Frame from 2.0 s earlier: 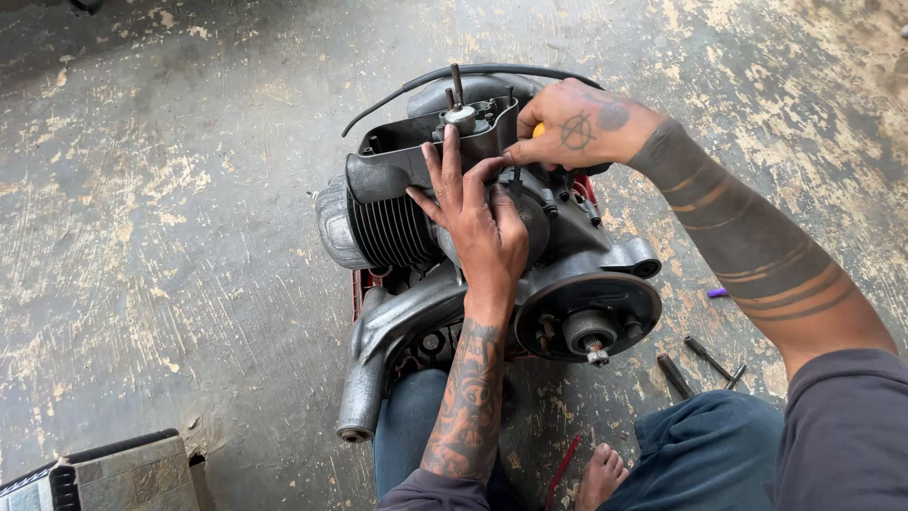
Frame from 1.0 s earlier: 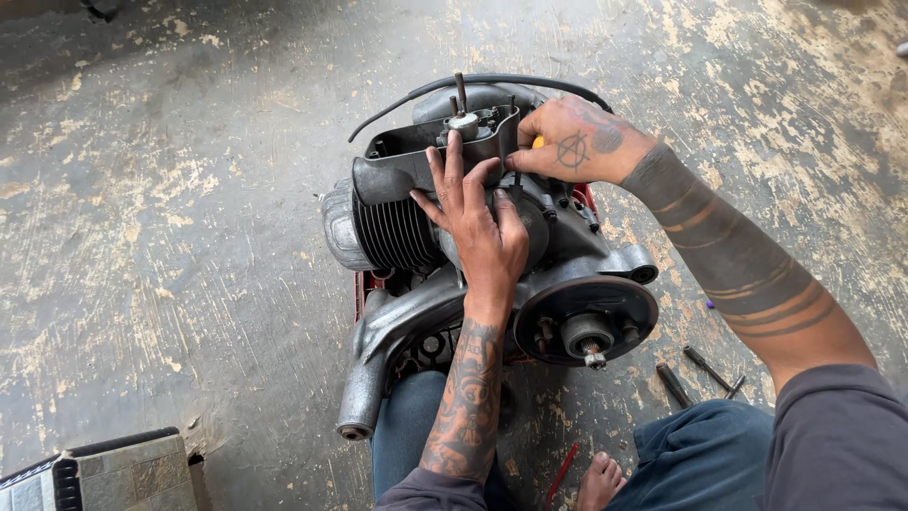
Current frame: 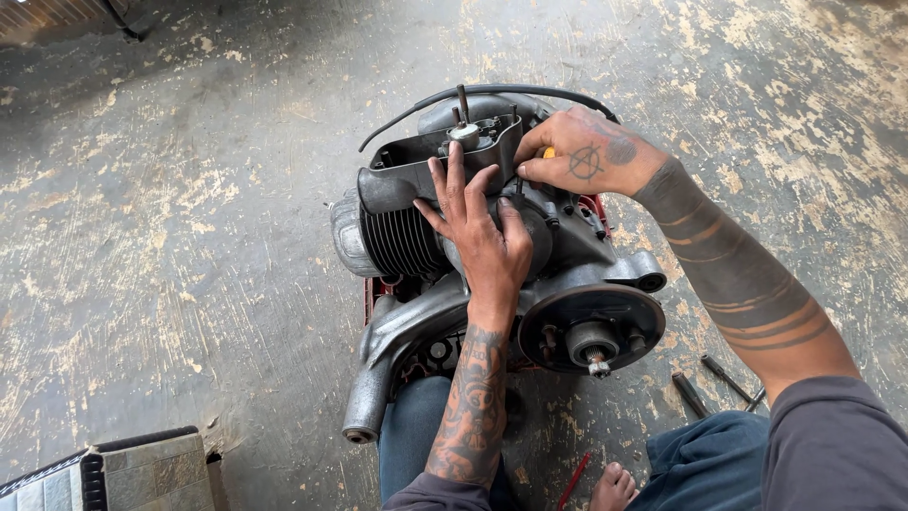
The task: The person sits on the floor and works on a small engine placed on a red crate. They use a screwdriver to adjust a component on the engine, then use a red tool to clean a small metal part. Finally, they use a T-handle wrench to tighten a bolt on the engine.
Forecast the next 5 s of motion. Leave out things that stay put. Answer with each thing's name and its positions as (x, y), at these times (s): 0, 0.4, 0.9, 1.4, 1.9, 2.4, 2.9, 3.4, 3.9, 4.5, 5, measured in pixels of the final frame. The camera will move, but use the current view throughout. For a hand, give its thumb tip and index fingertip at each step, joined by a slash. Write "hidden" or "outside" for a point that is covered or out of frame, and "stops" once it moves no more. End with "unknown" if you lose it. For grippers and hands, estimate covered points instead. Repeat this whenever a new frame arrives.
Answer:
right hand: (522, 171)/(523, 175) (527, 172)/(519, 178) (522, 169)/(523, 177) (534, 165)/(513, 161) (518, 174)/(518, 179) (524, 167)/(514, 166) (518, 167)/(518, 168) (528, 173)/(511, 160) (533, 173)/(525, 172) stops

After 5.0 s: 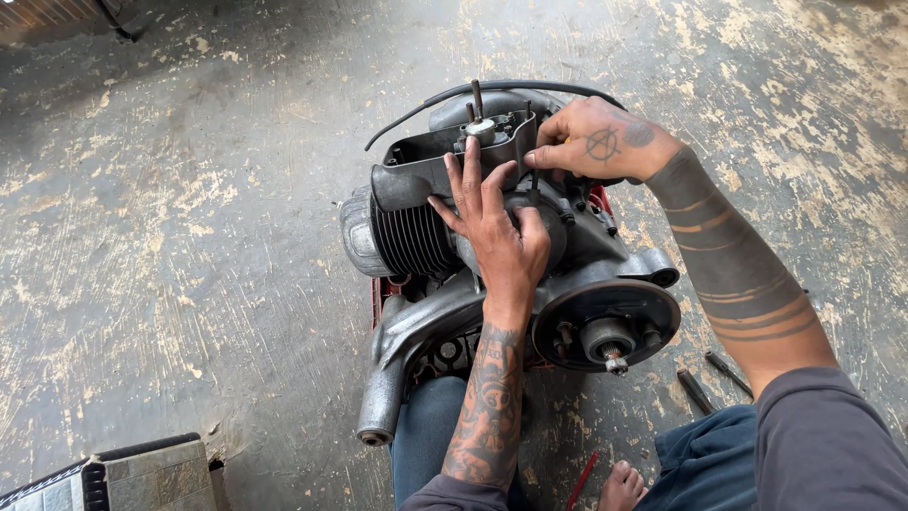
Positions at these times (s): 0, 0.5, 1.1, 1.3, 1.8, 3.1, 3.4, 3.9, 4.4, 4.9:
yellow and black screwdriver: hidden hidden (631, 187) (620, 183) (627, 180) (601, 180) (595, 179) (625, 183) (620, 183) (609, 130)
small metal bolt: (533, 177) (535, 179) (536, 180) (534, 176) (533, 179) (533, 176) (533, 178) (532, 182) (531, 180) (546, 148)
right hand: (539, 159)/(540, 167) (540, 162)/(539, 166) (540, 157)/(535, 164) (547, 160)/(529, 165) (534, 162)/(542, 167) (547, 161)/(531, 164) (546, 165)/(532, 166) (533, 163)/(537, 167) (536, 163)/(530, 164) (565, 154)/(552, 137)

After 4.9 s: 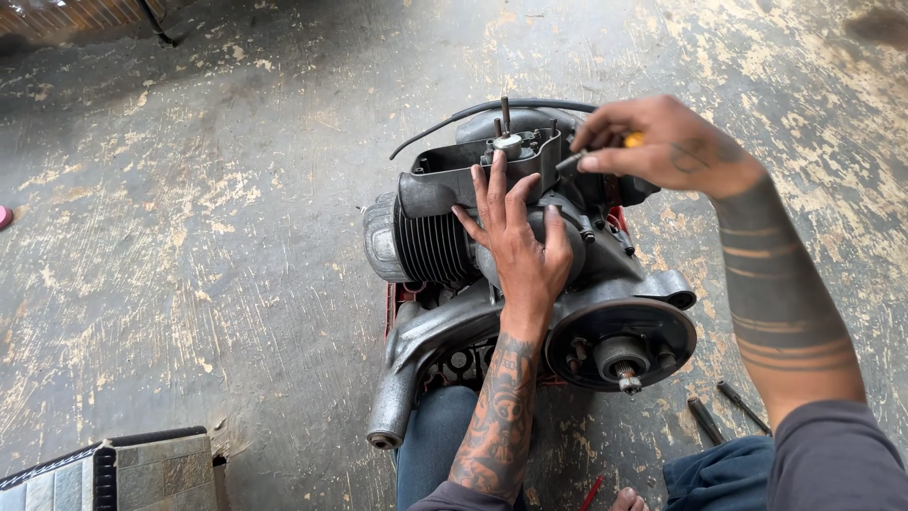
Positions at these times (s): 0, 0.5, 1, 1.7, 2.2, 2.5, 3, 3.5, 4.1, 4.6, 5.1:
yellow and black screwdriver: (634, 145) (712, 270) (784, 319) (630, 406) (717, 372) stops
small metal bolt: (570, 160) (648, 271) (637, 336) outside outside outside outside outside outside (501, 465) (498, 467)
red toothbrush: (592, 494) (592, 494) (592, 494) (592, 494) (592, 494) outside outside outside (566, 489) (519, 487) (517, 488)
left hand: (553, 213)/(540, 178) (634, 290)/(642, 265) (614, 329)/(637, 326) outside outside outside outside outside (534, 489)/(527, 456) (516, 474)/(500, 444) (516, 472)/(503, 453)
right hand: (589, 166)/(577, 150) (672, 294)/(679, 269) (830, 346)/(816, 308) (641, 444)/(641, 424) outside/(616, 493) outside unknown

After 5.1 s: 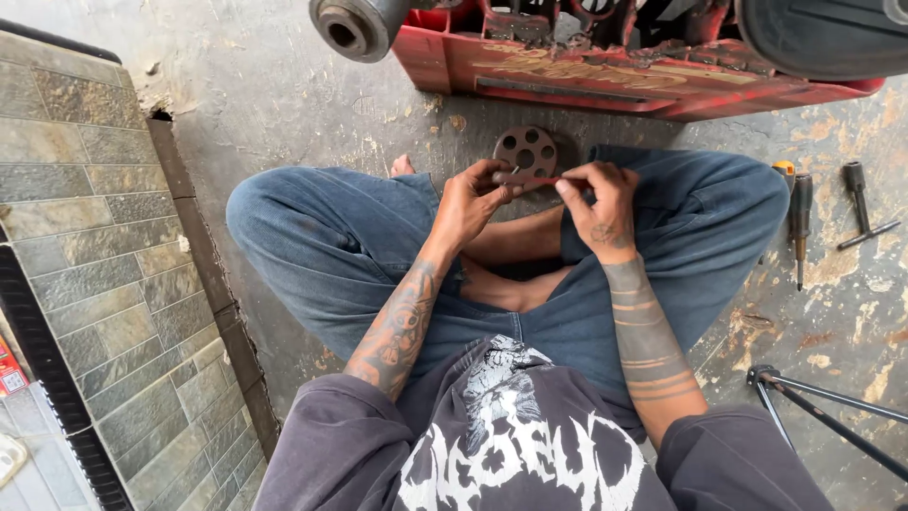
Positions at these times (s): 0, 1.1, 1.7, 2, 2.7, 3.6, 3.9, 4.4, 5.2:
small metal bolt: (501, 183) (502, 185) (502, 186) (501, 185) (495, 185) hidden hidden (517, 167) (511, 169)
red toothbrush: (536, 180) (544, 180) (534, 188) (529, 190) (528, 189) (591, 142) (590, 138) (563, 157) (555, 173)
left hand: (524, 192)/(512, 170) (513, 196)/(507, 169) (524, 200)/(507, 175) (522, 200)/(501, 177) (517, 200)/(504, 169) (536, 195)/(545, 182) (548, 211)/(546, 179) (525, 182)/(518, 160) (524, 173)/(519, 148)
right hand: (561, 178)/(568, 174) (552, 184)/(557, 182) (551, 190)/(551, 193) (550, 191)/(549, 194) (549, 188)/(550, 190) (607, 159)/(602, 158) (607, 156)/(600, 155) (581, 168)/(578, 168) (577, 172)/(583, 170)

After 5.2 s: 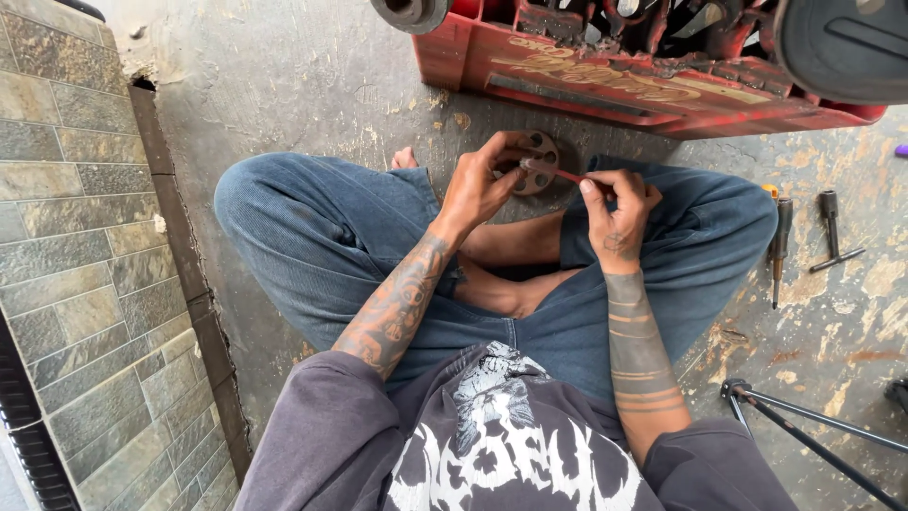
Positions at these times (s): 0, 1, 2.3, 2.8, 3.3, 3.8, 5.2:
small metal bolt: (519, 165) (525, 161) (526, 159) (526, 158) (533, 154) (536, 153) (529, 159)
red toothbrush: (560, 173) (569, 170) (568, 168) (570, 165) (582, 156) (587, 155) (560, 172)

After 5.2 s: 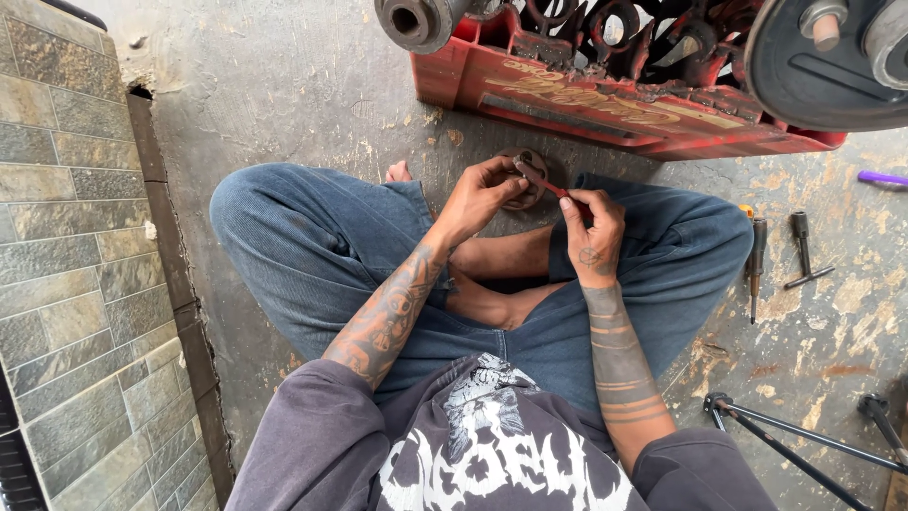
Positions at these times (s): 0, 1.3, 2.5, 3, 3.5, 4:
small metal bolt: (521, 175) (509, 158) (521, 159) (522, 173) (513, 157) (521, 174)
red toothbrush: (550, 187) (572, 175) (566, 175) (556, 184) (573, 173) (554, 182)
left hand: (529, 181)/(530, 170) (506, 165)/(515, 145) (516, 169)/(518, 147) (526, 181)/(527, 162) (507, 167)/(508, 147) (525, 186)/(527, 172)
right hand: (562, 197)/(568, 194) (582, 188)/(584, 183) (577, 186)/(582, 181) (569, 192)/(573, 187) (585, 189)/(586, 184) (567, 192)/(571, 187)

